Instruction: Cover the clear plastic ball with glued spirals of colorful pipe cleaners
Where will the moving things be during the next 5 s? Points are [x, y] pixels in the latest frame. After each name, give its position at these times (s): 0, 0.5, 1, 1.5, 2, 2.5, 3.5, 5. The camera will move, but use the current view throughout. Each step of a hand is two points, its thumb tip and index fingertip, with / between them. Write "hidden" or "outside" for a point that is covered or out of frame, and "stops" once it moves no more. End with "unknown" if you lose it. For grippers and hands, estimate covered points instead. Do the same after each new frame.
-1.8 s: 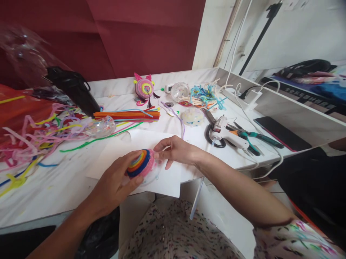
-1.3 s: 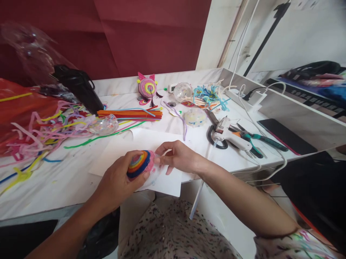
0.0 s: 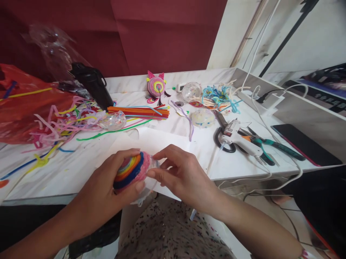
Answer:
clear plastic ball with rainbow pipe cleaner spiral: [135, 175] [147, 146] [150, 149] [149, 150] [148, 152] [147, 153] [146, 153] [144, 145]
left hand: [142, 177]/[140, 155] [150, 151]/[154, 134] [152, 153]/[157, 139] [151, 155]/[155, 141] [148, 157]/[154, 143] [147, 159]/[153, 143] [145, 159]/[153, 143] [139, 148]/[148, 136]
right hand: [139, 170]/[149, 164] [156, 150]/[158, 146] [158, 151]/[163, 151] [159, 151]/[161, 151] [160, 151]/[160, 153] [160, 150]/[159, 154] [159, 149]/[161, 152] [140, 140]/[155, 134]

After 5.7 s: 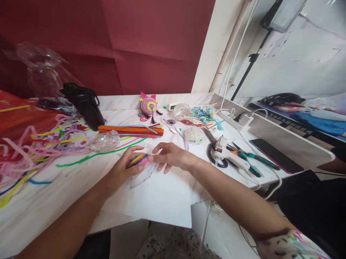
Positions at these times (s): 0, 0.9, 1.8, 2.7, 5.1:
clear plastic ball with rainbow pipe cleaner spiral: [141, 166] [140, 162] [142, 166] [143, 166] [149, 145]
left hand: [145, 164]/[143, 150] [140, 165]/[139, 147] [141, 172]/[144, 151] [142, 176]/[147, 152] unknown
right hand: [139, 163]/[153, 155] [145, 160]/[156, 155] [147, 160]/[157, 160] [153, 160]/[157, 157] [157, 142]/[162, 138]

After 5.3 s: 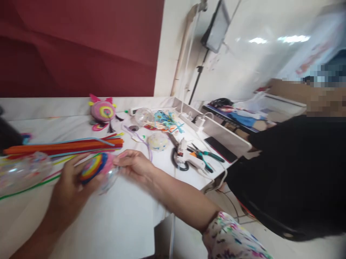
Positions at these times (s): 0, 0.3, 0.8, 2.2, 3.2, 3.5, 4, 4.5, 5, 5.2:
clear plastic ball with rainbow pipe cleaner spiral: [99, 171] [97, 173] [96, 175] [97, 172] [99, 169] [99, 169] [98, 170] [96, 169] [96, 165] [96, 165]
left hand: [104, 170]/[91, 156] [108, 172]/[92, 156] [108, 175]/[93, 157] [104, 174]/[90, 156] [105, 181]/[93, 155] [106, 183]/[92, 154] [109, 183]/[94, 155] [105, 176]/[93, 154] [104, 167]/[89, 149] [106, 167]/[87, 149]
right hand: [109, 163]/[119, 157] [106, 166]/[118, 161] [102, 171]/[116, 164] [108, 171]/[113, 158] [109, 173]/[114, 155] [108, 175]/[114, 155] [108, 187]/[111, 154] [104, 184]/[108, 152] [118, 155]/[130, 139] [168, 140]/[165, 136]

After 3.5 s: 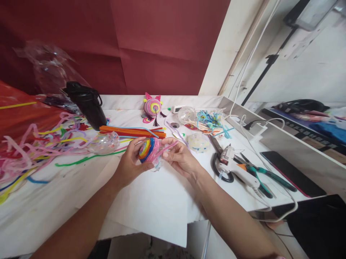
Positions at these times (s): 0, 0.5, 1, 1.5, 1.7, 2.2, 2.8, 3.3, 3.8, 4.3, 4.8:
white hot glue gun: [232, 162] [232, 162] [232, 162] [232, 162] [232, 162] [226, 156] [255, 149] [218, 159] [207, 172] [204, 175] [204, 177]
left hand: [155, 164]/[145, 139] [157, 165]/[146, 140] [154, 158]/[146, 139] [154, 151]/[142, 134] [155, 152]/[141, 134] [156, 155]/[143, 134] [156, 159]/[145, 136] [159, 165]/[148, 137] [160, 167]/[149, 139] stops
right hand: [160, 159]/[162, 143] [159, 168]/[161, 142] [156, 164]/[158, 139] [169, 144]/[177, 132] [217, 141]/[213, 135] [238, 173]/[230, 164] [244, 159]/[248, 165] [211, 174]/[214, 190] [204, 189]/[208, 203] [201, 193]/[195, 196] [200, 193]/[193, 196]

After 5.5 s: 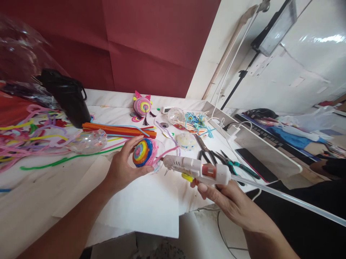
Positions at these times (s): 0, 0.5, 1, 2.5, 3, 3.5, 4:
clear plastic ball with rainbow pipe cleaner spiral: [146, 154] [146, 155] [146, 155] [151, 161] stops
white hot glue gun: [198, 170] [199, 170] [202, 168] [209, 164] [212, 163] stops
left hand: [154, 167]/[142, 138] [155, 166]/[142, 138] [155, 168]/[142, 138] [153, 177]/[145, 144] [152, 180]/[143, 145] stops
right hand: [195, 183]/[190, 189] [196, 184]/[191, 189] [197, 181]/[188, 176] [203, 179]/[193, 180] [204, 178]/[189, 169] [204, 175]/[189, 170] [203, 176]/[189, 173]

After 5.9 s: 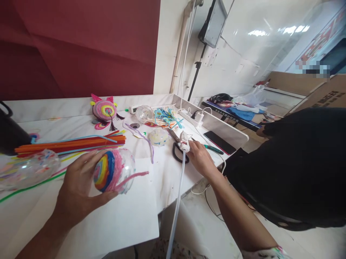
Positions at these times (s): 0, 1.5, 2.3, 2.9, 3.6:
clear plastic ball with rainbow pipe cleaner spiral: hidden [115, 172] [117, 172] [119, 175] [121, 177]
right hand: [189, 152]/[186, 143] [126, 165]/[129, 167] [120, 157]/[129, 161] [122, 159]/[130, 163] [126, 159]/[130, 163]

